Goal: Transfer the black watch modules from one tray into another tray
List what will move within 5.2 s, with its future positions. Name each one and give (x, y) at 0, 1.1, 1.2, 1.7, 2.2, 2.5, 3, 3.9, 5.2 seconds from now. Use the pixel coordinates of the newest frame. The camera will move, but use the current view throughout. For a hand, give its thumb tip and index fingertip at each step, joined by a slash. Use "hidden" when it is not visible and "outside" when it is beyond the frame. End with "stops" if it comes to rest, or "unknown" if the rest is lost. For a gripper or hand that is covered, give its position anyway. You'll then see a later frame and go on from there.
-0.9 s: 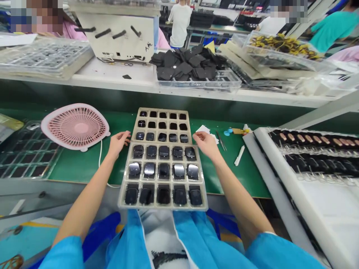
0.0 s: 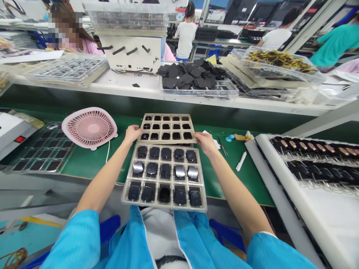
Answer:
beige compartment tray of watches: (167, 129) (170, 176) (168, 177) (164, 178) (167, 175) stops
black watch module: hidden (186, 141) (186, 141) (186, 141) (187, 142) (188, 139) (186, 125) (187, 141) (185, 143)
black watch module: hidden (186, 131) (186, 131) (186, 131) (186, 131) (186, 131) (186, 131) (186, 131) (194, 123)
left hand: (144, 129)/(141, 127) (129, 177)/(131, 172) (129, 179)/(130, 174) (129, 176)/(127, 170) (153, 147)/(155, 145) (171, 138)/(172, 139) (185, 128)/(184, 126) (185, 142)/(186, 140) (197, 122)/(195, 122)
right hand: (193, 135)/(193, 135) (209, 189)/(205, 184) (208, 191)/(204, 186) (209, 175)/(207, 174) (185, 139)/(189, 140) (186, 142)/(187, 140) (187, 125)/(186, 123) (205, 113)/(206, 121) (201, 115)/(200, 123)

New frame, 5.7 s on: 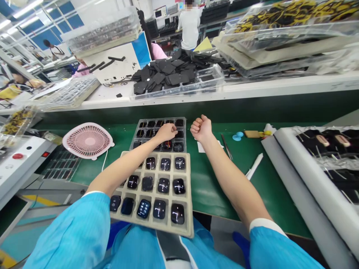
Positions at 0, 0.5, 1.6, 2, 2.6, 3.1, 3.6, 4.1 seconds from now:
black watch module: (169, 123) hidden hidden hidden hidden (168, 121) (182, 120) (168, 120)
left hand: (177, 132)/(177, 132) (179, 124)/(177, 122) (187, 127)/(187, 121) (187, 126)/(185, 123) (178, 123)/(178, 119) (169, 124)/(169, 121) (183, 123)/(180, 121) (170, 121)/(170, 119)

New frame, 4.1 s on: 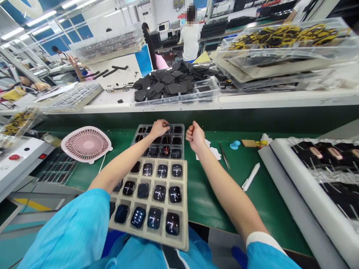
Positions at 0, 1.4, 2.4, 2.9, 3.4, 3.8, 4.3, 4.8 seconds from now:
black watch module: (167, 140) (171, 131) (167, 141) stops
black watch module: (165, 151) (165, 151) (166, 151) (171, 133) (171, 133) (165, 152) stops
left hand: (168, 128)/(169, 125) (171, 132)/(169, 130) (165, 153)/(164, 150) (174, 137)/(171, 134) (172, 135)/(168, 133) (166, 153)/(165, 149) (153, 152)/(152, 149) (154, 154)/(153, 150)
right hand: (193, 120)/(193, 129) (186, 120)/(186, 131) (179, 120)/(185, 134) (170, 127)/(174, 138) (181, 121)/(181, 133) (187, 119)/(187, 132) (182, 124)/(188, 134) (179, 123)/(187, 134)

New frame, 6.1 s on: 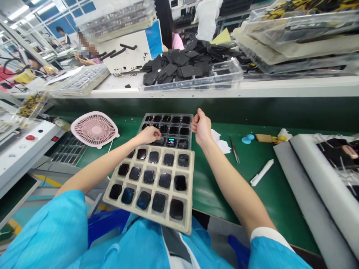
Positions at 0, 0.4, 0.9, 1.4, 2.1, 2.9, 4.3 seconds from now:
black watch module: (164, 129) (163, 129) (169, 124) (179, 121) (163, 128) stops
black watch module: (167, 119) (167, 119) (167, 119) (167, 119) (167, 119) (174, 116) (166, 119)
left hand: (160, 139)/(160, 138) (162, 129)/(162, 127) (169, 126)/(167, 123) (177, 123)/(174, 119) (164, 120)/(165, 118) (177, 119)/(176, 114) (157, 119)/(156, 117)
right hand: (199, 105)/(199, 120) (194, 107)/(198, 123) (181, 114)/(187, 127) (194, 107)/(192, 122) (195, 106)/(198, 120) (188, 107)/(191, 121) (196, 104)/(200, 120)

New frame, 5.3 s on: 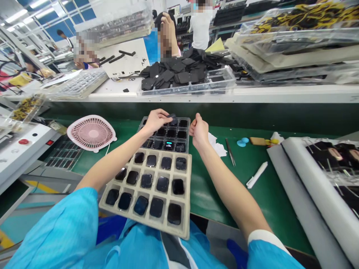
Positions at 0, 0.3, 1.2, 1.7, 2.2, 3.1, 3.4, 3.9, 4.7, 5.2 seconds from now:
black watch module: (172, 120) (154, 121) stops
black watch module: (152, 131) (152, 131) (151, 131) (172, 128) (151, 129) (152, 133) stops
black watch module: (148, 143) (148, 143) (148, 143) (148, 143) (148, 143) (147, 143) (154, 135) (174, 130) (146, 142) (147, 144)
left hand: (173, 119)/(168, 117) (154, 121)/(153, 119) (152, 130)/(149, 127) (178, 132)/(168, 130) (152, 128)/(151, 127) (147, 146)/(148, 141) (155, 136)/(151, 133) (177, 131)/(171, 129) (145, 142)/(145, 140) (139, 143)/(137, 139)
right hand: (197, 109)/(195, 124) (192, 108)/(191, 124) (179, 114)/(188, 129) (172, 120)/(175, 131) (191, 107)/(193, 126) (177, 115)/(188, 130) (169, 122)/(183, 133) (177, 117)/(180, 131) (189, 106)/(193, 125) (178, 114)/(189, 129)

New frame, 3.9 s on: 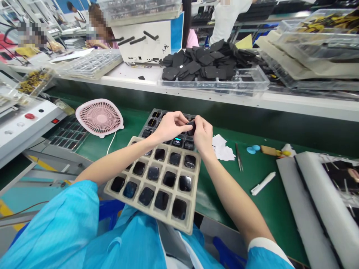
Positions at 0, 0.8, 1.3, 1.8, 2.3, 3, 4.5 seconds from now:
black watch module: (191, 126) (155, 134) stops
black watch module: hidden hidden (146, 133) (176, 128) (154, 119) (146, 134) hidden
black watch module: hidden (152, 123) (152, 123) hidden hidden (152, 122) (178, 121)
left hand: (193, 127)/(187, 125) (153, 134)/(153, 131) (147, 134)/(145, 130) (186, 134)/(176, 131) (155, 121)/(153, 119) (149, 123)/(151, 121) (178, 124)/(171, 118)
right hand: (197, 112)/(195, 128) (212, 102)/(210, 123) (198, 109)/(205, 127) (178, 122)/(179, 133) (207, 106)/(210, 126) (214, 103)/(214, 125) (190, 113)/(191, 127)

